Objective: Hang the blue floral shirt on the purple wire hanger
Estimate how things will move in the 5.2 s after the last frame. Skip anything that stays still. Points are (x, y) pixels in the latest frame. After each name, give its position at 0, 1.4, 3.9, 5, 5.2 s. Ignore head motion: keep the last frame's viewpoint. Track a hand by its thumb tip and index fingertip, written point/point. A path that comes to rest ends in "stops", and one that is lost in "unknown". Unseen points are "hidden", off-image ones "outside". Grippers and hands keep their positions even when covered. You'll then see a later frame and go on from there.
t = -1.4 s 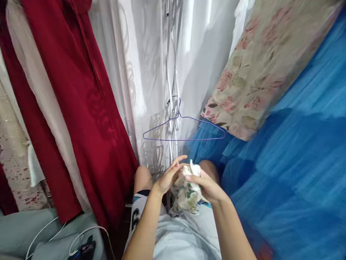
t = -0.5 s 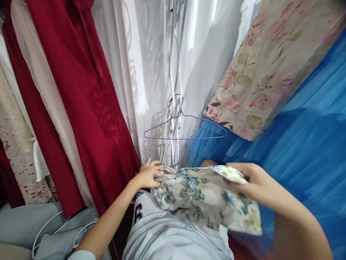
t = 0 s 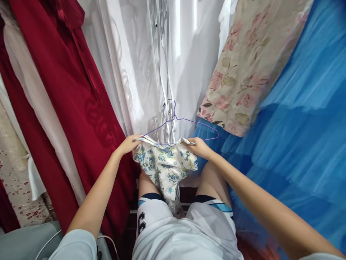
blue floral shirt: (167, 165) (184, 164) (164, 164) (169, 159) (168, 159)
purple wire hanger: (176, 130) (174, 128) (166, 129) stops
left hand: (143, 142)/(146, 141) (151, 130)/(155, 128) (150, 170)/(154, 167) (173, 182)/(174, 185) (179, 185)/(180, 186)
right hand: (184, 145)/(187, 149) (210, 132)/(209, 137) (181, 172)/(179, 172) (170, 164)/(172, 169) (167, 136)/(168, 138)

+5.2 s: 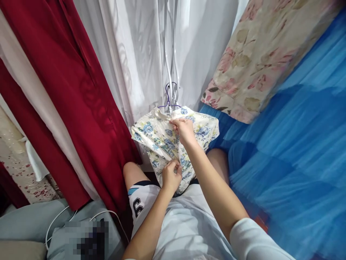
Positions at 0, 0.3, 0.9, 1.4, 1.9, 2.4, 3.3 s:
blue floral shirt: (170, 144) (170, 145) (170, 151) (176, 144) (175, 168) (189, 174) (174, 150)
left hand: (180, 169)/(181, 170) (179, 163)/(179, 160) (169, 114)/(170, 115) (136, 137)/(137, 137) (155, 145)/(157, 145) (178, 165)/(186, 163) (141, 144)/(142, 145)
right hand: (171, 120)/(172, 123) (172, 120)/(173, 124) (173, 125)/(176, 132) (173, 143)/(175, 147) (179, 146)/(178, 152) unknown

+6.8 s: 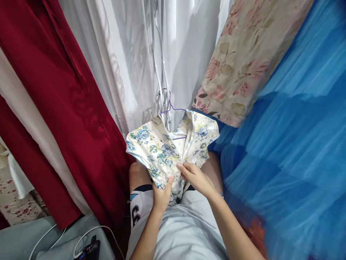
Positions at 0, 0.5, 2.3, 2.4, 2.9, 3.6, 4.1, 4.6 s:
blue floral shirt: (170, 152) (170, 154) (176, 154) (178, 157) (181, 179) (193, 178) (165, 160) (165, 162)
left hand: (172, 178)/(166, 169) (154, 174)/(139, 170) (147, 149)/(150, 151) (151, 151)/(154, 153) (178, 149)/(179, 152) (163, 180)/(153, 182) (137, 141)/(139, 140) (129, 143)/(130, 142)
right hand: (176, 167)/(184, 178) (181, 171)/(183, 180) (183, 145)/(184, 152) (187, 144)/(188, 152) (183, 155)/(173, 157) (213, 167)/(218, 169) (184, 139)/(181, 138) (184, 142)/(183, 143)

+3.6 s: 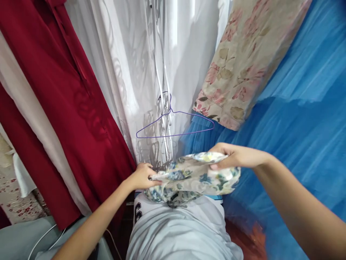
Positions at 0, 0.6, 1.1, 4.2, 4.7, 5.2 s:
blue floral shirt: (192, 179) (165, 162) (164, 163) hidden hidden hidden
left hand: (163, 182)/(153, 183) (138, 142)/(139, 141) (129, 144)/(131, 143) unknown
right hand: (211, 169)/(216, 171) (184, 141)/(181, 140) (183, 144)/(183, 145) unknown

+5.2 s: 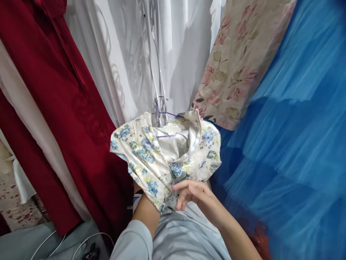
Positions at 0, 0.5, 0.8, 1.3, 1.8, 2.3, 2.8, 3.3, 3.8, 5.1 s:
blue floral shirt: hidden (156, 157) (157, 157) (160, 160) (162, 156) (160, 156) (162, 161) (163, 155) (172, 169) (174, 158)
right hand: (186, 185)/(172, 190) (162, 167)/(164, 170) (164, 167)/(168, 174) (166, 173)/(169, 181) (163, 171)/(166, 180) (161, 125)/(162, 132) (161, 135)/(164, 141) (159, 155)/(163, 160) (182, 157)/(184, 164) (178, 123)/(178, 124)

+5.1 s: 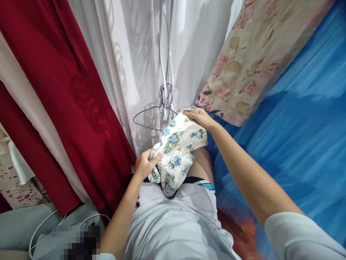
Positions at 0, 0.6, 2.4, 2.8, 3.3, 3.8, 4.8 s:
blue floral shirt: (177, 150) (169, 149) (129, 173) (131, 188) (159, 175) (172, 145) (170, 150)
purple wire hanger: (160, 116) (160, 116) (123, 121) (127, 135) (152, 134) (173, 105) (174, 117)
left hand: (161, 155)/(160, 156) (137, 132)/(137, 129) (143, 107)/(145, 108) (167, 116)/(163, 106) (171, 116)/(166, 108) (131, 125)/(137, 121) (148, 161)/(145, 156)
right hand: (185, 114)/(185, 116) (180, 118)/(184, 116) (162, 141)/(157, 124) (171, 128)/(170, 114) (215, 137)/(210, 144) (218, 113)/(214, 118) (173, 156)/(173, 164)

